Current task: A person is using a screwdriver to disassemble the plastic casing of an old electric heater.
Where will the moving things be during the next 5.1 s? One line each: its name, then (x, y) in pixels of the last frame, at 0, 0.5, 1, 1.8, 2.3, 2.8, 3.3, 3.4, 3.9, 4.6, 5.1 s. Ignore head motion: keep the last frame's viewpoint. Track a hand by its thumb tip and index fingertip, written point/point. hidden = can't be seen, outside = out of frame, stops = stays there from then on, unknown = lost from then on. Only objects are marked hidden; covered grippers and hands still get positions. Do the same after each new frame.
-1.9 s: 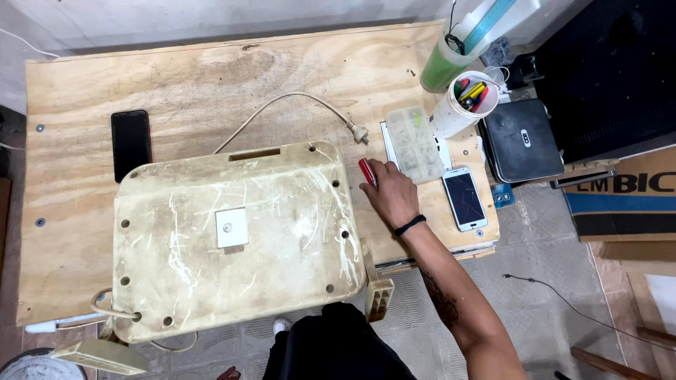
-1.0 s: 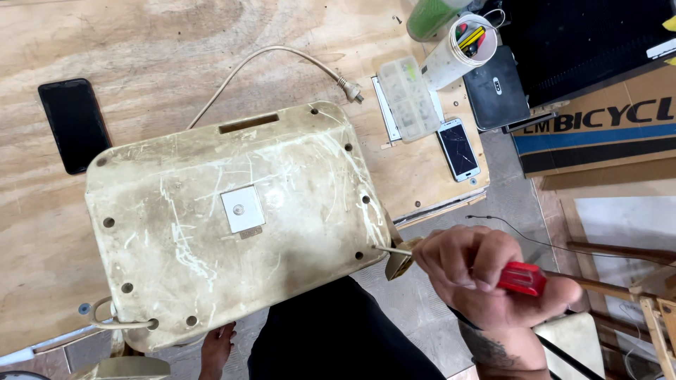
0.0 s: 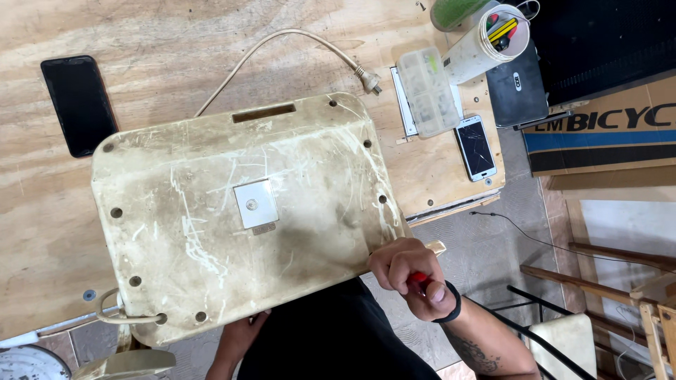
red-handled screwdriver: (410, 278) (413, 275) (411, 299) (419, 302) (411, 296) (420, 295) (410, 286) (410, 285) (424, 307) (507, 265) (564, 218)
left hand: (272, 307)/(272, 301) (274, 306)/(294, 278) (279, 305)/(287, 273) (379, 297)/(370, 240) (379, 279)/(367, 225) (375, 282)/(367, 226) (380, 276)/(364, 223) (380, 278)/(364, 224) (381, 279)/(367, 223) (377, 271)/(366, 214) (366, 277)/(357, 214)
right hand: (439, 284)/(405, 288) (429, 283)/(403, 286) (426, 293)/(415, 313) (436, 304)/(415, 306) (417, 291)/(413, 317) (428, 312)/(417, 316) (424, 268)/(412, 301) (420, 267)/(413, 300) (430, 320)/(428, 321) (620, 290)/(591, 289) (650, 236)/(636, 224)

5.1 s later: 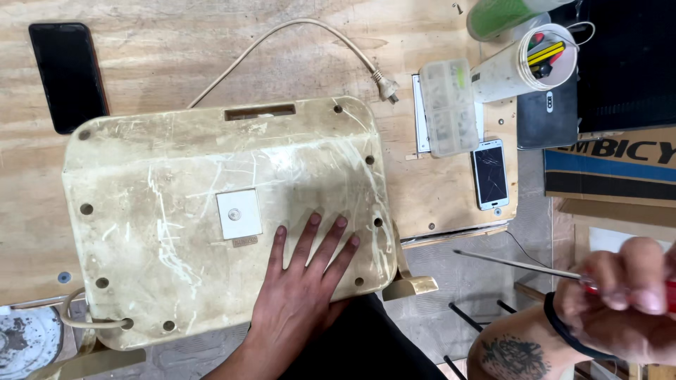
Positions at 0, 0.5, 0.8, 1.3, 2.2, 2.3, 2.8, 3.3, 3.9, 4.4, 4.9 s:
red-handled screwdriver: (586, 280) (545, 315) (519, 322) (481, 314) (444, 332) (460, 330) (519, 315) (508, 327) (496, 340) (469, 334) (431, 315)
right hand: outside/(671, 307) (657, 352)/(658, 375) (668, 356)/(633, 374) (586, 347)/(534, 334) (499, 358)/(466, 352) (527, 374)/(515, 359) outside/(591, 352) (630, 371)/(575, 364) (520, 347)/(504, 370) (548, 375)/(513, 379) (490, 346)/(432, 338)

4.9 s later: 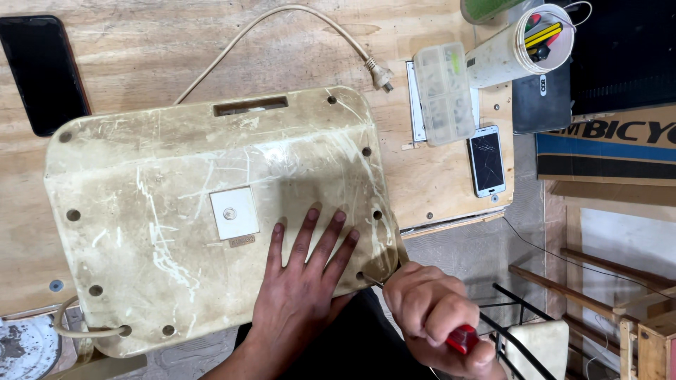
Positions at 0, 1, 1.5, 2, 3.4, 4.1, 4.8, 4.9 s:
red-handled screwdriver: (431, 318) (406, 319) (412, 319) (449, 339) (427, 330) (408, 320) stops
right hand: (492, 350)/(432, 340) (447, 350)/(400, 330) (453, 346)/(406, 331) (509, 376)/(456, 364) (486, 369)/(426, 346) (448, 352)/(400, 331) (448, 344)/(400, 327) (448, 344)/(400, 327)

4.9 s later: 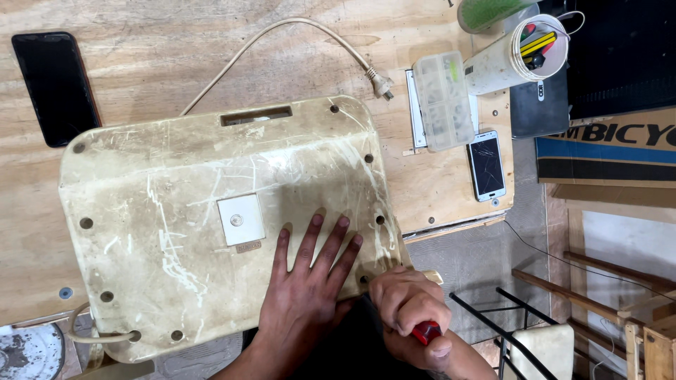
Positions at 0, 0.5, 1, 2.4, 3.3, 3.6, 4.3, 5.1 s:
red-handled screwdriver: (411, 318) (402, 322) (395, 318) (511, 353) (508, 290) (501, 298) (486, 337) (420, 336)
right hand: (449, 344)/(402, 329) (429, 341)/(390, 332) (420, 332)/(393, 331) (605, 376)/outside (612, 294)/(556, 308) (613, 320)/(547, 313) outside/(518, 372) (469, 371)/(418, 345)

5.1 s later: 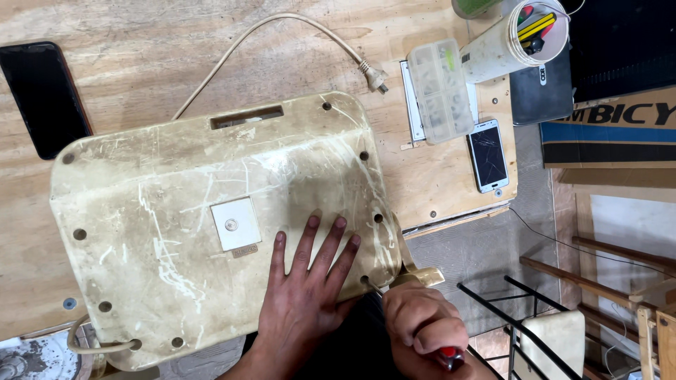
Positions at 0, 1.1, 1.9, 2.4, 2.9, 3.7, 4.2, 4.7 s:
red-handled screwdriver: (425, 336) (413, 337) (414, 317) (413, 331) (419, 335) (405, 313) (406, 318) (400, 343)
right hand: (475, 372)/(423, 344) (456, 372)/(404, 341) (450, 343)/(402, 321) (446, 343)/(408, 340) (442, 345)/(402, 348) (415, 343)/(426, 300) (422, 346)/(415, 327) (416, 333)/(405, 362)

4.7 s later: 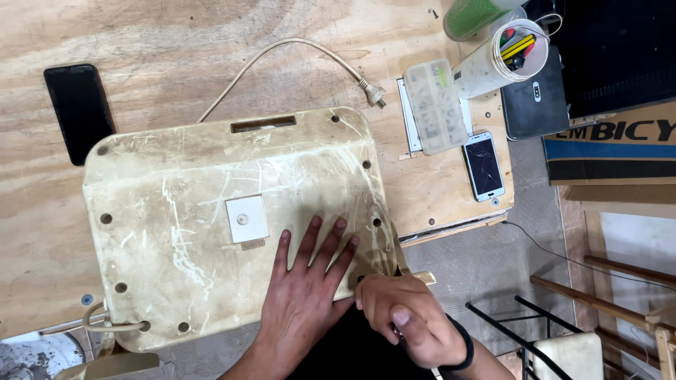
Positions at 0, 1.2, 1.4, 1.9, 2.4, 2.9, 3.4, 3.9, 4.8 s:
red-handled screwdriver: (389, 318) (392, 315) (394, 324) (390, 311) (388, 323) (393, 320) (379, 304) (377, 285) (385, 311)
left hand: (367, 295)/(356, 238) (413, 331)/(372, 296) (400, 347)/(385, 315) (397, 306)/(371, 287) (380, 317)/(386, 292) (394, 329)/(376, 279) (392, 301)/(363, 283) (383, 299)/(376, 277) (387, 286)/(360, 289)
right hand: (402, 304)/(395, 339) (380, 330)/(388, 314) (403, 336)/(380, 321) (383, 346)/(388, 319) (407, 337)/(378, 324) (393, 333)/(383, 307) (379, 341)/(390, 318) (400, 315)/(389, 297) (405, 354)/(384, 329)

